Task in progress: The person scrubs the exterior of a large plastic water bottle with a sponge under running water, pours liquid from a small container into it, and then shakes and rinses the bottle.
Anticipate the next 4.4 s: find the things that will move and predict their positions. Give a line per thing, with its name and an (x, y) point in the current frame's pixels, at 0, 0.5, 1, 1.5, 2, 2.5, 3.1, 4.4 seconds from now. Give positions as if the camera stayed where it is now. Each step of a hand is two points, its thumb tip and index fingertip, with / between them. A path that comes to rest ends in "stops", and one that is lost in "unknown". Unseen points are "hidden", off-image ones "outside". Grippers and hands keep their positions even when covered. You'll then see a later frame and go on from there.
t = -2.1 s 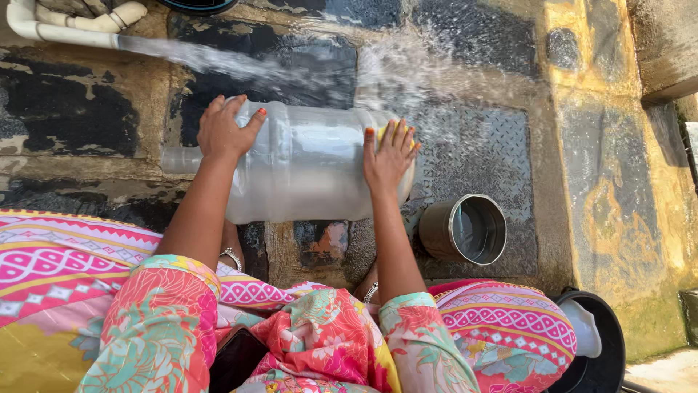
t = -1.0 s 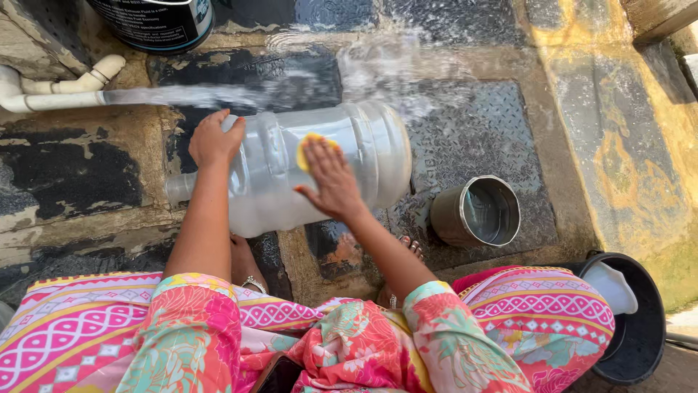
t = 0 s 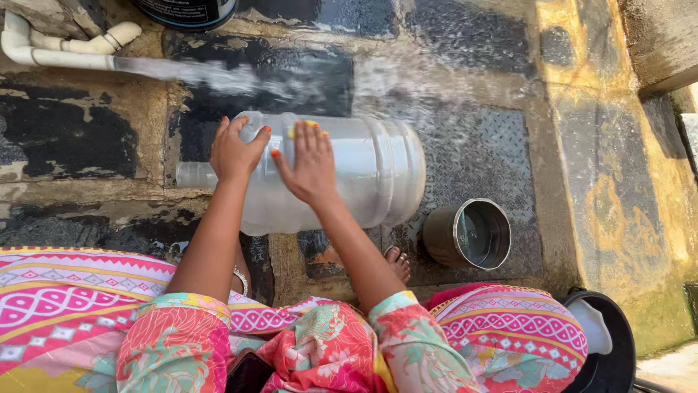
yellow sponge: (305, 134) (388, 130) (334, 146) (421, 161) (404, 141) (326, 143) (279, 170) (386, 137)
left hand: (268, 131)/(246, 119) (251, 119)/(245, 118) (252, 107)/(242, 111) (238, 136)/(214, 126) (259, 137)/(244, 113) (259, 129)/(250, 109) (258, 126)/(249, 107) (498, 342)/(489, 314)
right hand: (284, 150)/(309, 122) (355, 134)/(386, 119) (309, 179)/(330, 141) (396, 155)/(413, 158) (377, 142)/(407, 137) (305, 169)/(322, 137) (262, 222)/(276, 170) (352, 160)/(383, 127)

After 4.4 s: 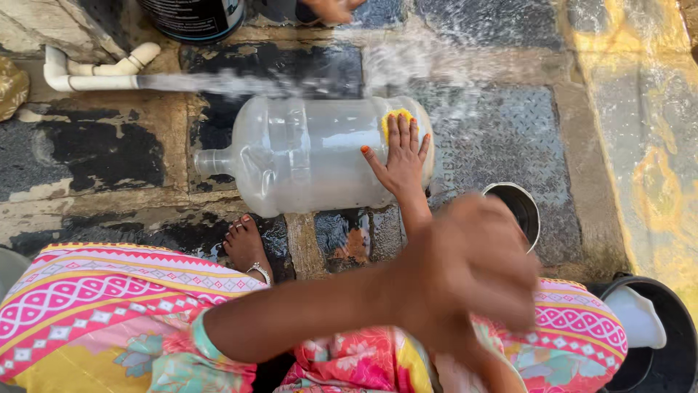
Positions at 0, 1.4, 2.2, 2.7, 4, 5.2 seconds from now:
large clear plastic water bottle: (325, 155) (323, 151) (324, 161) (317, 160) (325, 174) (321, 158)
yellow sponge: (398, 124) (431, 164) (303, 162) (314, 153) (436, 167) (296, 152)
left hand: (496, 308)/(488, 282) (272, 138)/(229, 127) (279, 130)/(246, 107) (262, 128)/(247, 108) (269, 146)/(232, 151) (274, 128)/(244, 112)
right hand: (365, 149)/(395, 116) (411, 158)/(423, 161) (303, 186)/(304, 163) (312, 166)/(311, 153) (410, 159)/(431, 166) (278, 198)/(296, 151)

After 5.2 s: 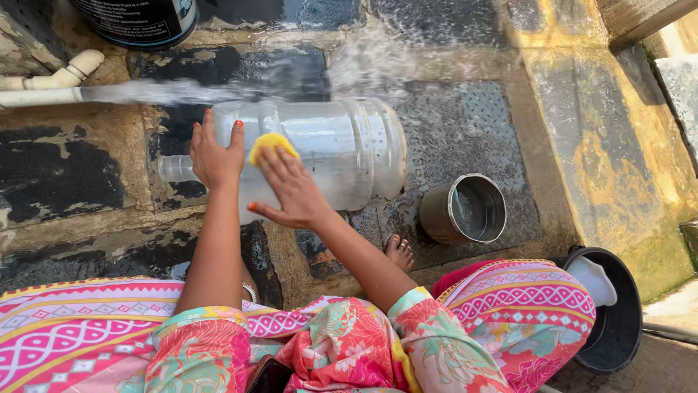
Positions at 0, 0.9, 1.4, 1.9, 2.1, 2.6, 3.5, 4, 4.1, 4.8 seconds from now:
large clear plastic water bottle: (297, 156) (295, 157) (299, 157) (294, 154) (292, 159) (303, 174) (298, 162) stops
yellow sponge: (272, 152) (298, 148) (335, 116) (392, 133) (409, 156) (413, 148) (388, 130) (340, 161) (382, 153) (380, 138)
left hand: (242, 128)/(207, 112) (242, 126)/(207, 110) (240, 124)/(208, 108) (221, 121)/(202, 109) (189, 148)/(192, 143) (238, 145)/(202, 151) (240, 120)/(230, 110) stops
right hand: (258, 201)/(271, 151) (286, 191)/(297, 145) (291, 137)/(326, 108) (356, 161)/(388, 131) (382, 159)/(410, 151) (390, 148)/(411, 152) (376, 143)/(378, 129) (332, 177)/(330, 162) (371, 162)/(374, 148) (367, 150)/(370, 134)

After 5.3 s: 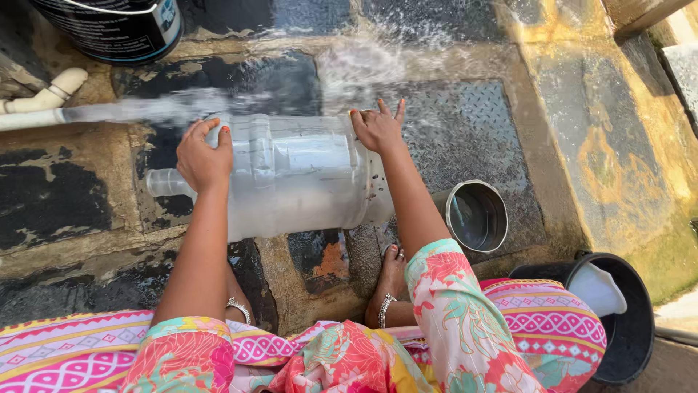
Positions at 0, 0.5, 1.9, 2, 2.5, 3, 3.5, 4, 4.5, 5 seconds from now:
large clear plastic water bottle: (288, 176) (285, 192) (292, 199) (294, 199) (243, 199) (244, 181) (243, 179) (252, 185) (279, 184) (281, 180)
yellow sponge: (368, 152) (366, 153) (355, 174) (391, 175) (360, 181) (353, 179) (339, 144) (344, 161) (338, 165) (335, 143)
left hand: (225, 132)/(217, 124) (234, 128)/(229, 123) (233, 133)/(226, 129) (234, 133)/(227, 130) (333, 181)/(328, 156) (327, 153)/(330, 136) (323, 148)/(320, 128) (202, 140)/(170, 123) (224, 151)/(200, 131) (206, 148)/(203, 128)
right hand: (356, 114)/(359, 118) (353, 149)/(370, 158) (339, 185)/(359, 156) (368, 186)/(396, 165) (338, 189)/(364, 171) (337, 204)/(354, 169) (335, 162)/(329, 145) (337, 182)/(339, 152) (299, 190)/(329, 152) (302, 165)/(323, 129)

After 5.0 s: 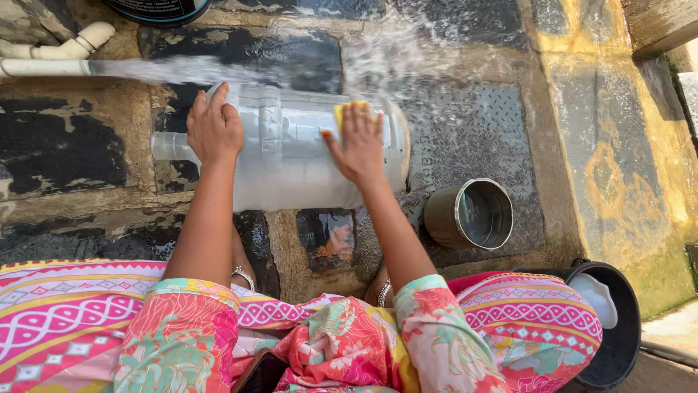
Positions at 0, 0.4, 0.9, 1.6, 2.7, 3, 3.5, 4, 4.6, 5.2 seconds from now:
large clear plastic water bottle: (294, 147) (297, 148) (301, 136) (304, 161) (303, 154) (304, 148) (309, 159) stops
yellow sponge: (352, 117) (318, 173) (411, 152) (273, 140) (365, 127) (273, 151) (419, 172) (415, 136) (390, 121) (344, 150)
left hand: (225, 105)/(224, 85) (227, 104)/(227, 84) (215, 123)/(191, 108) (242, 118)/(222, 100) (238, 106)/(223, 93) (235, 105)/(221, 92) (226, 127)/(208, 126) (260, 132)/(246, 105) (255, 120)/(247, 104) (247, 115)/(249, 103)
right hand: (318, 134)/(343, 102) (304, 207)/(324, 169) (391, 153)/(401, 144) (256, 180)/(274, 134) (310, 139)/(354, 114) (249, 201)/(262, 150) (399, 168)/(407, 163) (380, 141)/(412, 134) (355, 124)/(377, 110) (309, 190)/(331, 150)

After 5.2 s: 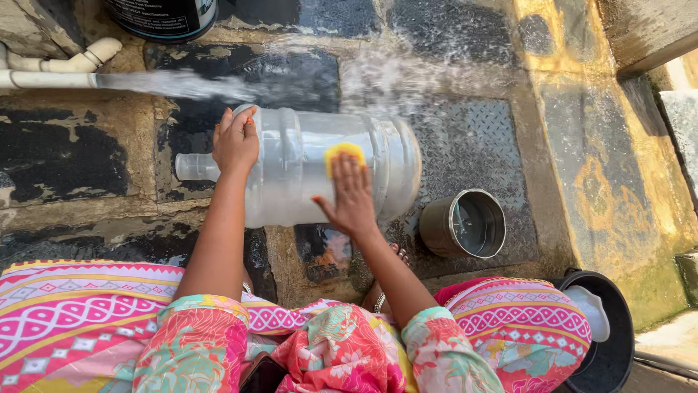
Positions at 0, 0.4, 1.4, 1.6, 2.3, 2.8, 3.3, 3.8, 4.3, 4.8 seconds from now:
large clear plastic water bottle: (312, 167) (310, 165) (303, 165) (307, 146) (389, 169) (390, 160) (380, 173) (356, 182) (359, 174) (361, 176)
yellow sponge: (345, 158) (308, 172) (414, 204) (401, 225) (394, 225) stops
white plastic mug: (588, 312) (588, 312) (588, 312) (588, 312) (580, 316) (576, 306) (672, 251) (604, 120) (547, 73) (531, 62)
left hand: (251, 122)/(253, 110) (251, 120)/(249, 109) (192, 136)/(189, 144) (201, 88)/(194, 83) (383, 130)/(373, 103) (420, 133)/(405, 93) (433, 144)/(419, 95) (410, 145)/(407, 91) (410, 142)/(407, 91) (414, 142)/(409, 85)
right hand: (311, 196)/(333, 157) (295, 220)/(307, 175) (445, 188)/(410, 184) (445, 183)/(426, 188) (566, 298)/(598, 304) (549, 300)/(553, 302) (633, 253)/(649, 261) (515, 153)/(528, 143) (500, 110)/(506, 120) (495, 104)/(497, 111)

